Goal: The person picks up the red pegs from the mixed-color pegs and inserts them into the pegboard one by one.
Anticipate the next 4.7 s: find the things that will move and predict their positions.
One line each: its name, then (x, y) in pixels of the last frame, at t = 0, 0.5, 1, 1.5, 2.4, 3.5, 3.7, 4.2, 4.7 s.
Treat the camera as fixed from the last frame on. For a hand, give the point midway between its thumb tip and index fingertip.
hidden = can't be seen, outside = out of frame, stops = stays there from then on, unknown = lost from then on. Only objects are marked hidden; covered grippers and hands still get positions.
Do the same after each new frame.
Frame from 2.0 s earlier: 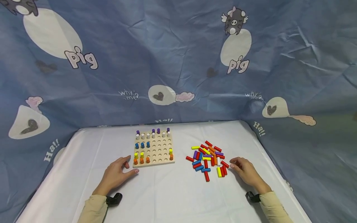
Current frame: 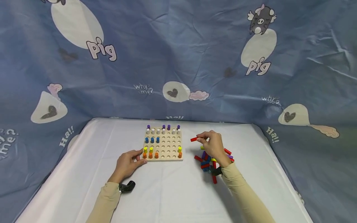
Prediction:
red peg: (195, 139) (161, 142) (152, 144) (148, 146) stops
right hand: (193, 138) (159, 139) (149, 141) (145, 143) (142, 144) (140, 143) (141, 142) (159, 135) (183, 145)

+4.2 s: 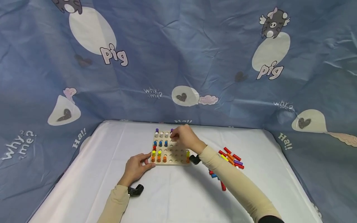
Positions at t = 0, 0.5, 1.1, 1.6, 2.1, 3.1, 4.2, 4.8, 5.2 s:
red peg: (206, 164) (206, 164) (205, 160) (204, 160) (201, 154) (195, 143) (168, 143) (162, 148) (161, 148)
right hand: (168, 139) (192, 149) (200, 164) (200, 165) (199, 162) (192, 143) (166, 141) (158, 146) (158, 145)

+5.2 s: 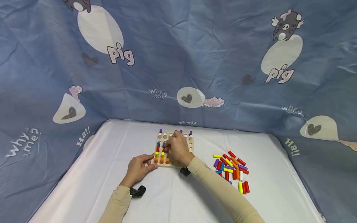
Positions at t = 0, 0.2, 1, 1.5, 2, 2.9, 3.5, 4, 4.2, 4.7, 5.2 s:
right hand: (162, 146) (161, 147) (159, 147) (160, 146) (160, 148) (194, 142) (228, 148) (228, 150) (225, 151) (224, 150) (223, 149)

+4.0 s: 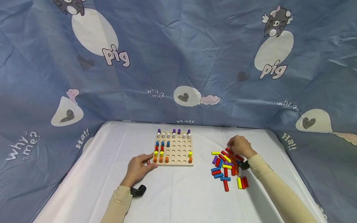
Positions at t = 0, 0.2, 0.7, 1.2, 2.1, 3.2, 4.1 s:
red peg: (229, 151) (229, 151) (228, 150) (227, 145) (225, 142) (190, 140) (172, 148)
right hand: (226, 147) (223, 148) (222, 148) (221, 147) (219, 143) (188, 138) (168, 147)

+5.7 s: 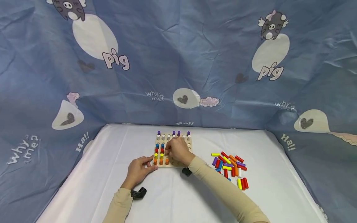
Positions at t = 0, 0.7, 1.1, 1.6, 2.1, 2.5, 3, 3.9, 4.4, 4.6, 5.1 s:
red peg: (224, 155) (224, 155) (224, 155) (224, 155) (224, 155) (224, 155) (225, 155) (220, 150) (219, 150) (219, 148) (222, 143)
right hand: (164, 150) (163, 149) (161, 151) (181, 146) (219, 147) (223, 150) (219, 152) (215, 150) (214, 150) (215, 149) (216, 146)

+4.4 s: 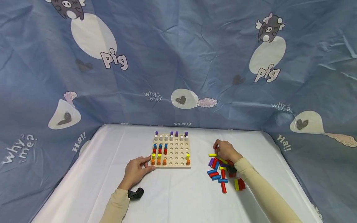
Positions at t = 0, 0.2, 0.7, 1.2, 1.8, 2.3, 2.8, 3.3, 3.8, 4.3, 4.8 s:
red peg: (216, 151) (217, 149) (220, 144) (213, 142) (189, 143) (177, 149) (174, 152) stops
right hand: (212, 150) (212, 149) (214, 146) (211, 141) (187, 142) (174, 148) (171, 150) (170, 149) (170, 148) (169, 149) (167, 150)

